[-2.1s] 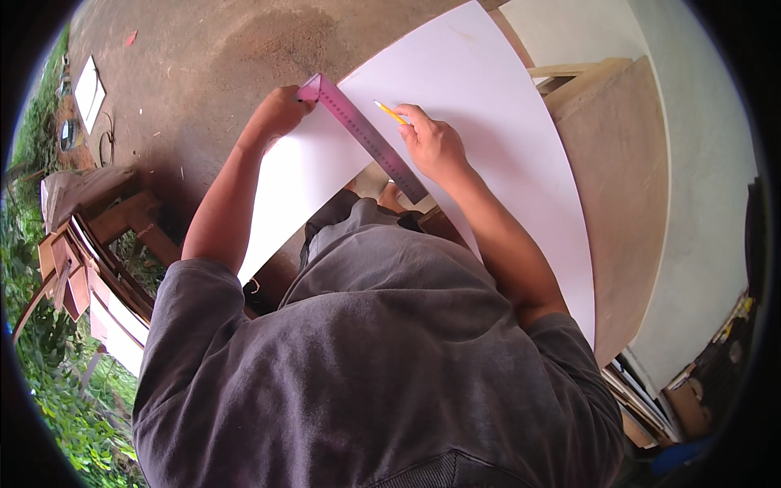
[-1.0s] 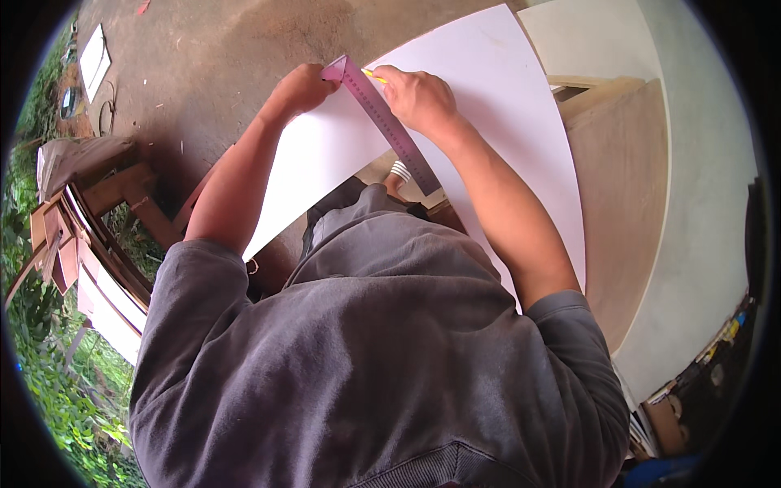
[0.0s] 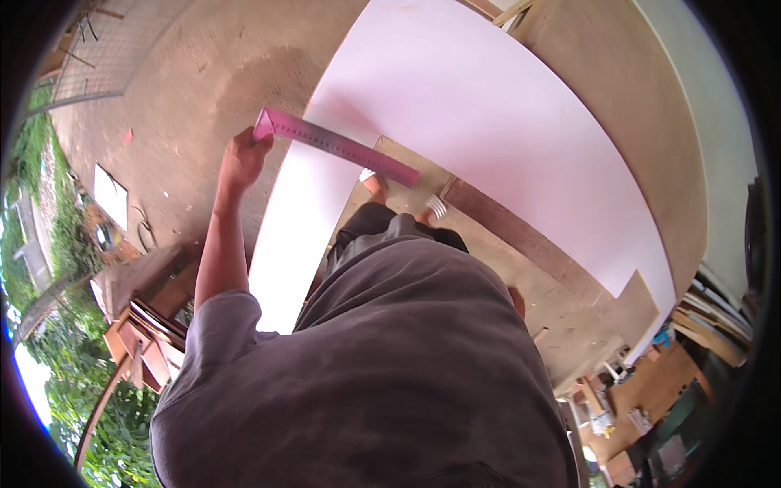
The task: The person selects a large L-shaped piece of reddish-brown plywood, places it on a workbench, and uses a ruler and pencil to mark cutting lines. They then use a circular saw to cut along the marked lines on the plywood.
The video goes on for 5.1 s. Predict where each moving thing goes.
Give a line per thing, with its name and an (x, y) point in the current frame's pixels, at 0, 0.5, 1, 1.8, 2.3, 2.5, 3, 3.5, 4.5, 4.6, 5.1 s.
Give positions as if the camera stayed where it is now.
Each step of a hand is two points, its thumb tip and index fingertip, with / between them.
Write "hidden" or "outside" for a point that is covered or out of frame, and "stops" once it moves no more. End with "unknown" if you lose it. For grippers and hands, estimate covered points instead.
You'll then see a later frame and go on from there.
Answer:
metal try square: (327, 142) (528, 212) (558, 340) (586, 387) (594, 388) (610, 378) (628, 361) (640, 334) (648, 347) (649, 349) (657, 347)
yellow pencil: hidden hidden (433, 371) (498, 401) (579, 414) (590, 403) (616, 375) (637, 348) (640, 361) (638, 364) (646, 359)
large white cut-out panel: (500, 122) (500, 122) (500, 122) (500, 122) (500, 122) (500, 122) (500, 122) (500, 122) (645, 292) (642, 295) (645, 310)
left hand: (271, 132)/(268, 139) (494, 184)/(474, 196) (567, 319)/(557, 314) (589, 372)/(586, 368) (599, 376)/(599, 369) (612, 369)/(612, 363) (626, 356)/(625, 349) (621, 350)/(610, 346) (607, 352)/(609, 350) (604, 356)/(606, 353) (625, 356)/(626, 355)
right hand: (498, 289)/(498, 286) (439, 335)/(437, 335) (431, 373)/(432, 368) (503, 398)/(501, 392) (578, 413)/(578, 409) (597, 400)/(596, 396) (624, 378)/(626, 376) (636, 348)/(633, 349) (639, 359)/(636, 360) (638, 362)/(635, 363) (645, 356)/(643, 357)

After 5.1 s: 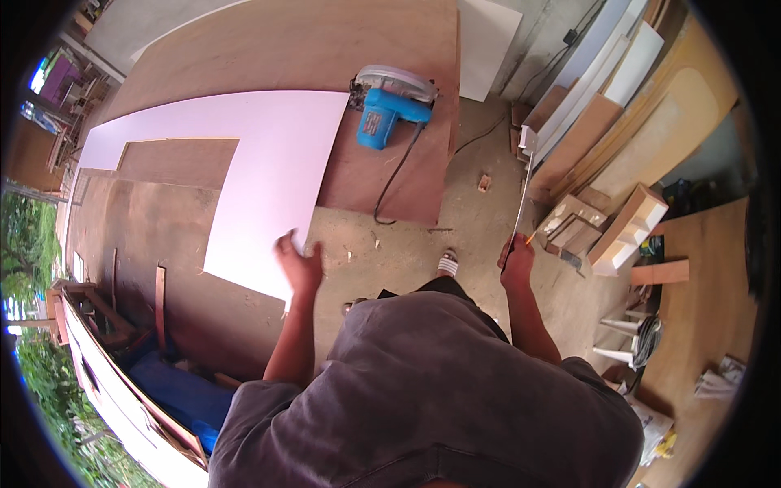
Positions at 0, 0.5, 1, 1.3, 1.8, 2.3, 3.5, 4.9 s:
metal try square: (526, 183) (566, 166) (603, 148) (588, 123) (586, 97) (600, 92) (528, 126) (525, 164)
yellow pencil: (530, 240) (576, 217) hidden hidden hidden hidden (563, 166) (560, 219)
large white cut-out panel: (283, 144) (283, 144) (283, 144) (283, 144) (283, 144) (283, 144) (283, 144) (335, 176)
blue circular saw: (390, 106) (390, 106) (393, 102) (398, 98) (405, 35) (400, 32) (411, 30) (411, 30)
left hand: (316, 244)/(289, 232) (449, 212)/(437, 219) (391, 105)/(383, 114) (397, 99)/(396, 102) (409, 31)/(405, 35) (410, 24)/(400, 35) (271, 302)/(272, 326) (318, 324)/(324, 331)
right hand: (519, 234)/(510, 242) (569, 211)/(564, 219) (595, 198)/(595, 204) (591, 154)/(586, 163) (582, 118)/(580, 128) (591, 122)/(590, 130) (554, 167)/(553, 176) (550, 219)/(544, 229)

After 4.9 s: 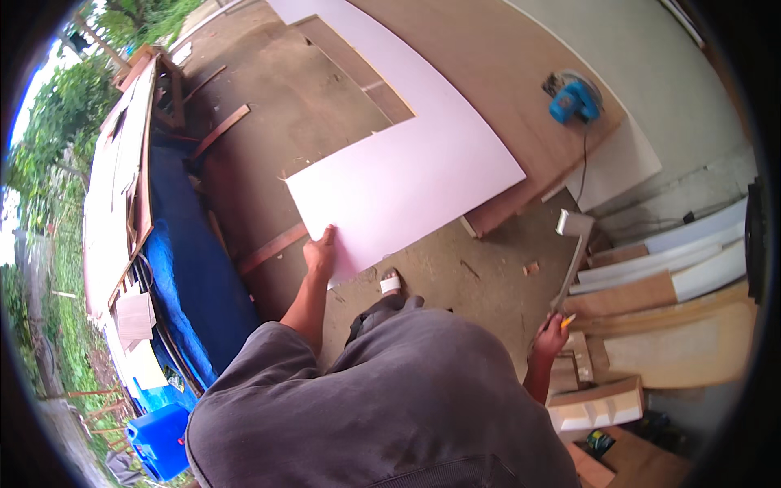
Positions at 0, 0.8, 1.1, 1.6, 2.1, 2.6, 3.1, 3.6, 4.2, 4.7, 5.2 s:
metal try square: (576, 256) (512, 232) (436, 213) (430, 213) (482, 216) (530, 227) (523, 180) (526, 218) (493, 205) stops
yellow pencil: (567, 321) (533, 300) (471, 255) (459, 252) (518, 271) (552, 287) hidden hidden (521, 232) (526, 236) (524, 238)
large white cut-out panel: (439, 146) (436, 206) (446, 201) (446, 201) (478, 184) (481, 168) (484, 162) stops
left hand: (331, 226)/(327, 238) (309, 296)/(309, 304) (315, 297)/(314, 306) (307, 299)/(309, 310) (370, 280)/(371, 291) (393, 265)/(364, 259) (537, 214)/(537, 208) (511, 206)/(512, 204) (508, 261)/(507, 223) (498, 256)/(504, 226) (503, 252)/(508, 221)
right hand: (560, 314)/(550, 318) (523, 299)/(524, 288) (469, 263)/(470, 245) (460, 258)/(461, 241) (512, 268)/(513, 258) (544, 284)/(541, 278) (538, 245)/(532, 237) (563, 223)/(550, 234) (513, 239)/(515, 248) (520, 239)/(523, 251) (517, 242)/(522, 252)

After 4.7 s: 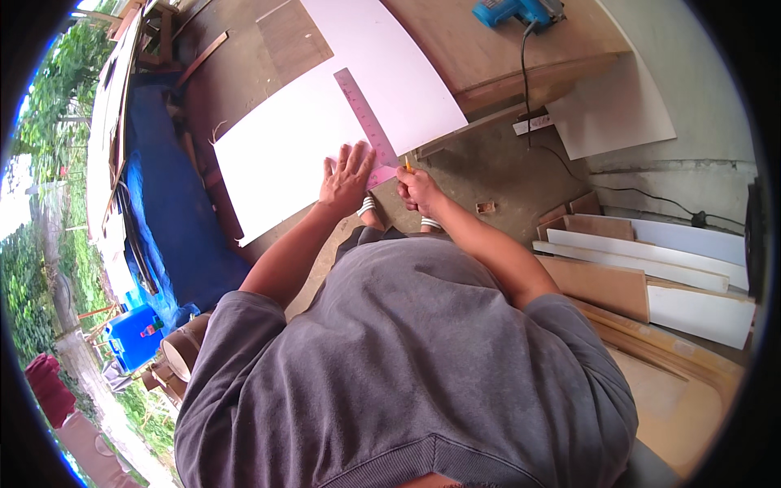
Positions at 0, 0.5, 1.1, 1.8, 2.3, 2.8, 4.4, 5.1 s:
metal try square: (370, 123) (366, 119) (365, 121) (361, 119) (361, 118) (358, 117) (359, 122) (403, 146)
yellow pencil: (408, 165) (409, 166) (410, 169) (412, 172) (412, 172) (417, 148) (464, 226) (452, 189)
left hand: (360, 183)/(372, 150) (371, 180)/(379, 144) (369, 194)/(375, 146) (376, 195)/(379, 142) (375, 195)/(377, 142) (371, 194)/(375, 142) (371, 194)/(376, 152) (417, 215)/(411, 191)
right hand: (397, 168)/(400, 182) (396, 170)/(402, 183) (396, 175)/(398, 184) (398, 176)/(402, 189) (398, 178)/(402, 188) (417, 152)/(418, 150) (471, 227)/(468, 224) (445, 194)/(442, 194)

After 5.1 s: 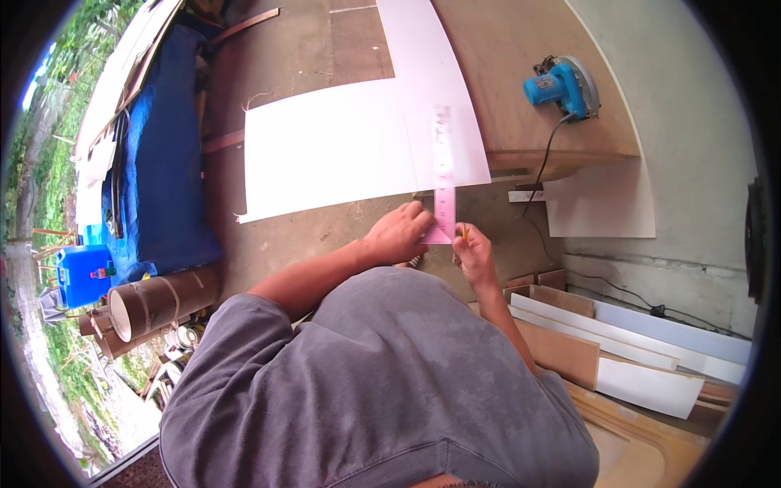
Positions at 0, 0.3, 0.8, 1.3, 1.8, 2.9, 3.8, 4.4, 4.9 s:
metal try square: (444, 183) (470, 156) (500, 93) stops
yellow pencil: (465, 233) (509, 197) (528, 120) (527, 259) hidden hidden hidden hidden (577, 307)
reddish-brown plywood board: (561, 353) (561, 353) (561, 353) (561, 353) (561, 353) (561, 353) (543, 364) (536, 351) (530, 343)
left hand: (426, 247)/(429, 224) (442, 240)/(449, 204) (394, 237)/(206, 188) (474, 325)/(382, 183) (397, 412)/(449, 356) (345, 307)/(343, 290) (331, 367)/(320, 352) (337, 372)/(327, 359) (348, 351)/(339, 336)
right hand: (459, 236)/(452, 235) (492, 198)/(490, 204) (517, 119)/(518, 128) (521, 264)/(520, 268) (369, 409)/(360, 411) (432, 410)/(428, 408) (591, 341)/(593, 337) (583, 322)/(589, 312) (574, 313)/(580, 307)

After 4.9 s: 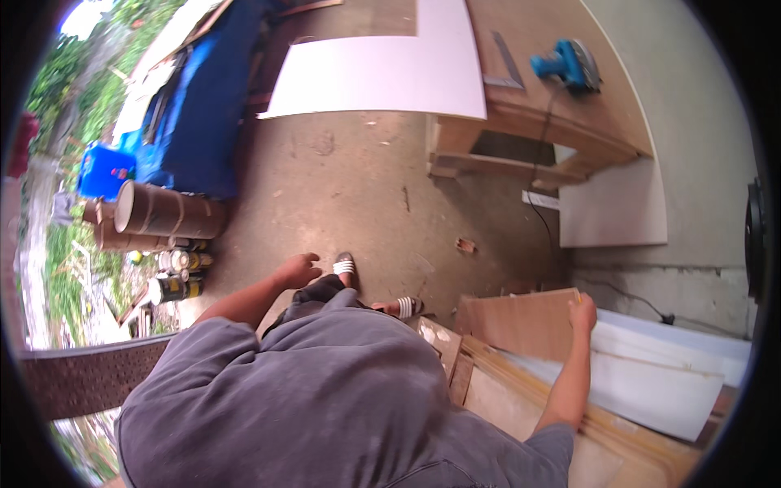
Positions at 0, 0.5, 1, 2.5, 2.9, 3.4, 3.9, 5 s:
yellow pencil: (577, 298) (587, 311) (587, 350) hidden hidden hidden hidden hidden
reddish-brown plywood board: (519, 323) (526, 325) (531, 339) (536, 328) stops
left hand: (319, 272)/(316, 259) (313, 273)/(310, 261) (301, 280)/(298, 268) (548, 255)/(541, 251) (466, 259)/(463, 267) (392, 345)/(405, 344) (383, 358)/(390, 357) (305, 445)/(311, 430)
right hand: (573, 304)/(581, 299) (582, 314)/(590, 309) (589, 356)/(595, 350) (295, 272)/(289, 267) (293, 318)/(293, 311) (247, 299)/(250, 294) (284, 399)/(282, 393) outside

